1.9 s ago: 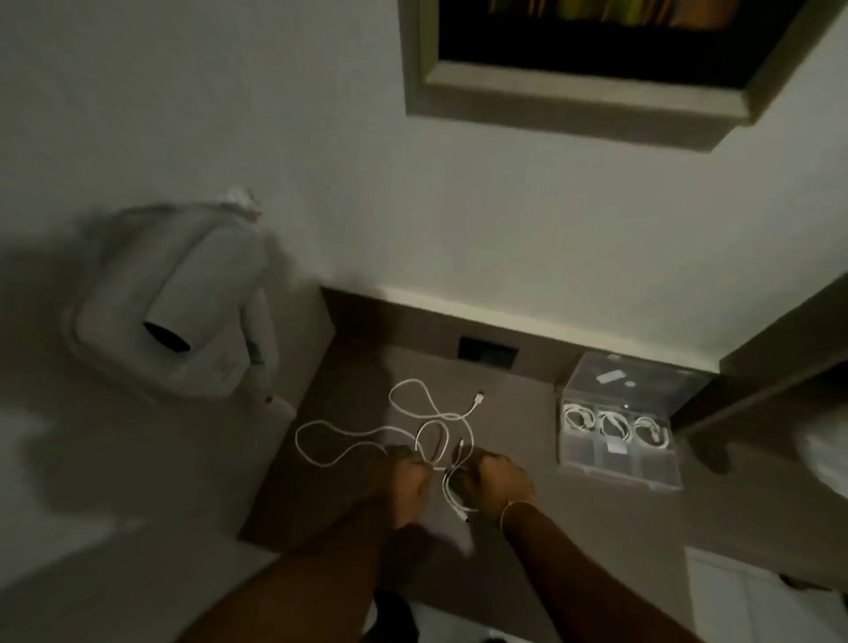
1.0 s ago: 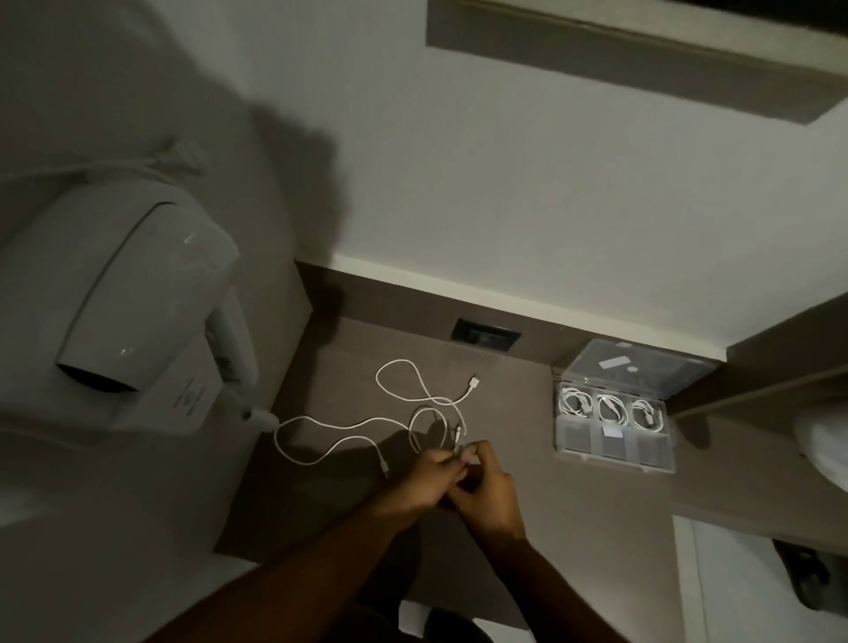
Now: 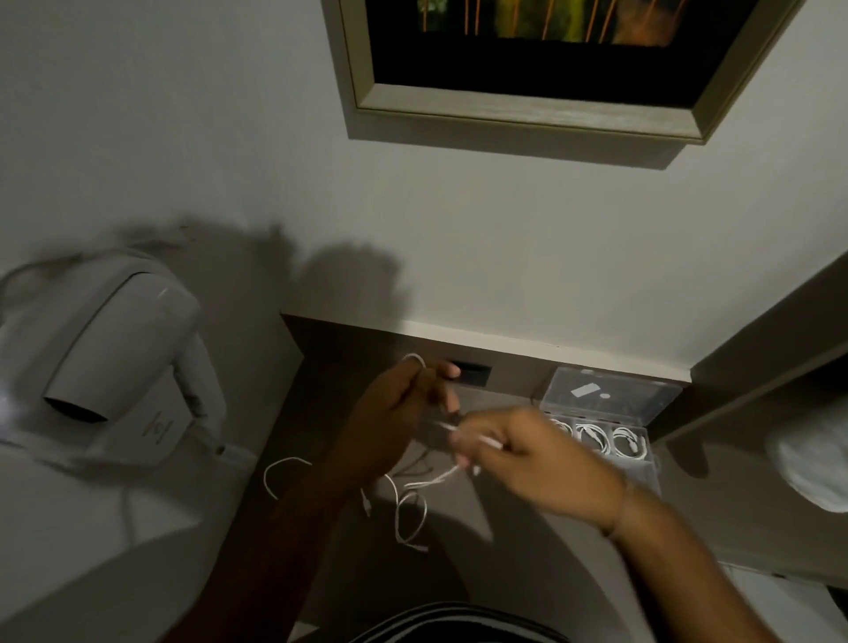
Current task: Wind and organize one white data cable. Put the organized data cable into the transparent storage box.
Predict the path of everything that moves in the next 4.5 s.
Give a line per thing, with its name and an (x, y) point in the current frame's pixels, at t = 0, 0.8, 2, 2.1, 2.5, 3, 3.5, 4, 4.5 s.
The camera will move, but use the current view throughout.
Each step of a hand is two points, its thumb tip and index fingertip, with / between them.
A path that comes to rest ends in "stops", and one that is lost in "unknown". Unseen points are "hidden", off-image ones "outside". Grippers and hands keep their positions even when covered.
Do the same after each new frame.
white data cable: (435, 418) (461, 372) (500, 362) (482, 343) (445, 347) (457, 379) (469, 390) (522, 432) (561, 406)
left hand: (427, 370)/(456, 378) (464, 342)/(478, 414) (490, 322)/(464, 395) (464, 306)/(444, 371) (412, 309)/(431, 372) (441, 324)/(464, 369) (463, 355)/(427, 403) (530, 390)/(509, 446) (581, 377)/(569, 433)
right hand: (448, 435)/(456, 467) (464, 329)/(480, 366) (492, 299)/(505, 366) (485, 350)/(468, 387) (478, 400)/(457, 386) (470, 412)/(465, 395) (456, 432)/(450, 392) (527, 423)/(507, 439) (580, 417)/(563, 402)

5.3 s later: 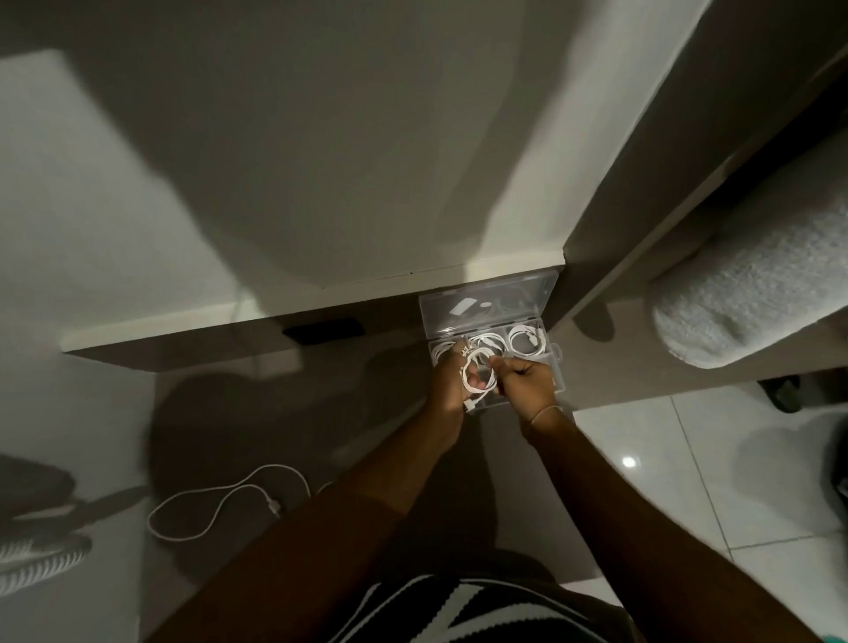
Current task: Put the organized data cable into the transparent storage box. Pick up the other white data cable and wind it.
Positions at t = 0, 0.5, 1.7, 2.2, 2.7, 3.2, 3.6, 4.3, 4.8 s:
white data cable: (478, 375) (471, 372) (449, 403) (453, 420) (462, 402) (461, 402) (460, 399) (447, 410) (447, 410)
white data cable: (238, 489) (238, 489) (238, 489) (238, 489) (238, 489) (238, 489) (238, 489) (267, 487) (286, 479)
left hand: (469, 355)/(486, 356) (458, 368)/(463, 372) (440, 392)/(436, 390) (445, 418)/(449, 398) (452, 407)/(453, 384) (451, 410)/(450, 382) (451, 392)/(451, 378) (269, 488)/(261, 493) (223, 488)/(234, 484)
right hand: (493, 362)/(486, 366) (488, 361)/(484, 371) (462, 385)/(466, 386) (461, 402)/(474, 409) (472, 378)/(482, 379) (471, 387)/(470, 378) (468, 395)/(462, 373) (380, 434)/(355, 409) (242, 481)/(206, 466)

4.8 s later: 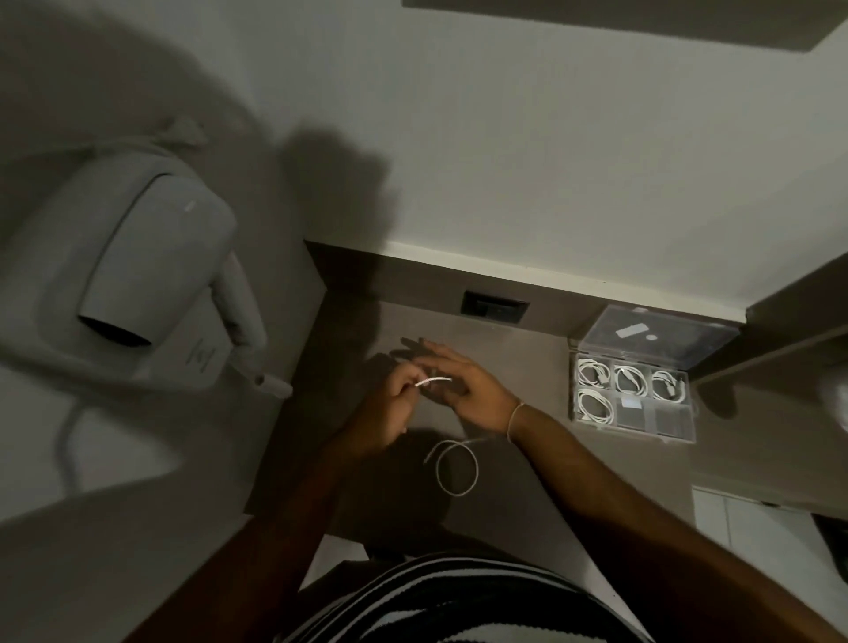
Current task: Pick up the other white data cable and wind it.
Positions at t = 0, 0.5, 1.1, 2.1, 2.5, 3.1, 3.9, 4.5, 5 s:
white data cable: (437, 411) (508, 382) (632, 296) (607, 254) (595, 290) (568, 274) (573, 296) (539, 265) (619, 340)
left hand: (412, 389)/(429, 388) (508, 337)/(527, 385) (594, 263)/(622, 335) (603, 233)/(675, 273) (594, 261)/(651, 289) (541, 225)/(583, 230) (560, 249)/(636, 266) (523, 205)/(581, 196) (596, 299)/(605, 311)
right hand: (435, 388)/(413, 364) (487, 252)/(501, 300) (598, 217)/(662, 273) (591, 157)/(602, 199) (587, 173)/(591, 218) (595, 347)/(609, 394) (558, 302)/(547, 325) (522, 357)/(504, 372) (659, 328)/(667, 364)

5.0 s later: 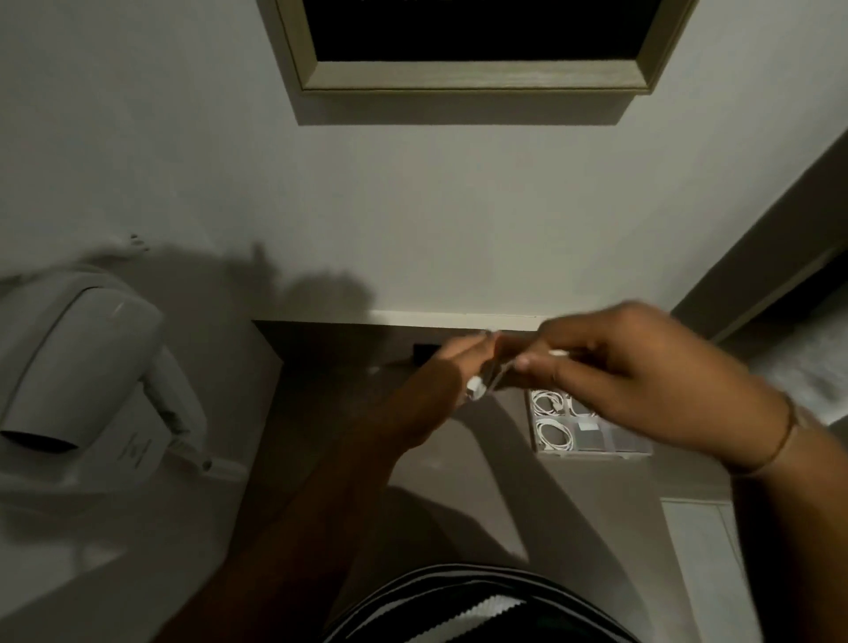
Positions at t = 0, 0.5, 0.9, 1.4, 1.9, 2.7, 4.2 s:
white data cable: (488, 374) (483, 350) (482, 336) (496, 366) (465, 365) (534, 405) (542, 371)
left hand: (499, 338)/(515, 346) (488, 298)/(559, 309) (472, 284)/(522, 276) (489, 316)/(542, 313) (458, 327)/(490, 307) (528, 372)/(577, 383) (533, 337)/(560, 335)
right hand: (516, 359)/(533, 388) (486, 350)/(484, 369) (500, 375)/(499, 352) (498, 397)/(513, 383) (472, 415)/(467, 381) (521, 420)/(529, 408) (540, 381)/(538, 373)

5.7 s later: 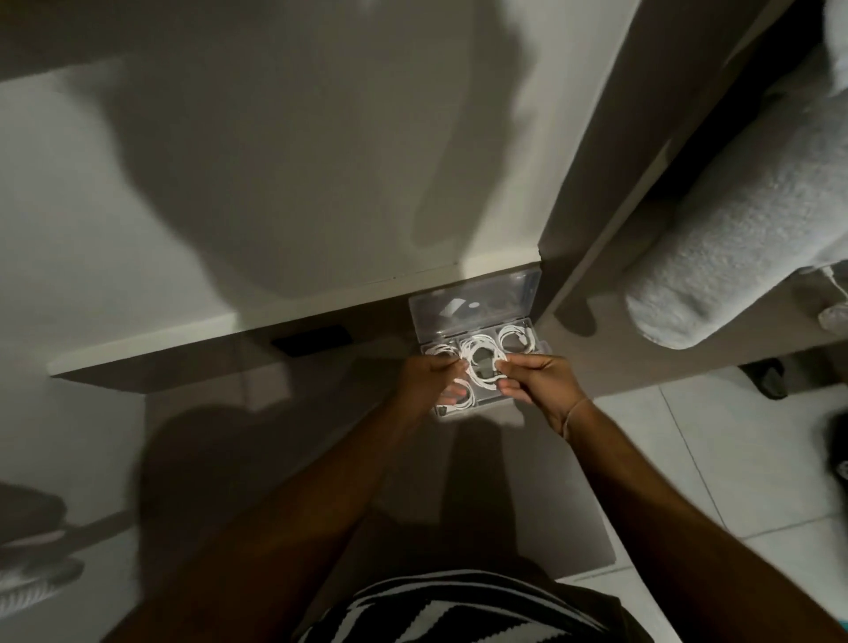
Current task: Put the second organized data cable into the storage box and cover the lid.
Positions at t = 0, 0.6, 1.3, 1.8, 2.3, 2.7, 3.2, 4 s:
white data cable: (482, 362) (490, 383) (490, 383) (491, 386) stops
transparent lidded storage box: (482, 342) (482, 342) (482, 342) (482, 342) (482, 342) (485, 351) (487, 370) (486, 368)
left hand: (462, 369)/(465, 370) (474, 388)/(474, 367) (473, 397)/(471, 386) (475, 384)/(468, 385) (449, 355)/(452, 329) (449, 343)/(443, 306) (478, 419)/(475, 390) (469, 419)/(470, 393)
right hand: (497, 371)/(499, 365) (505, 376)/(510, 380) (514, 411)/(508, 385) (505, 390)/(515, 385) (496, 391)/(507, 378) (532, 396)/(536, 390) (526, 409)/(521, 376) (539, 393)/(537, 373)

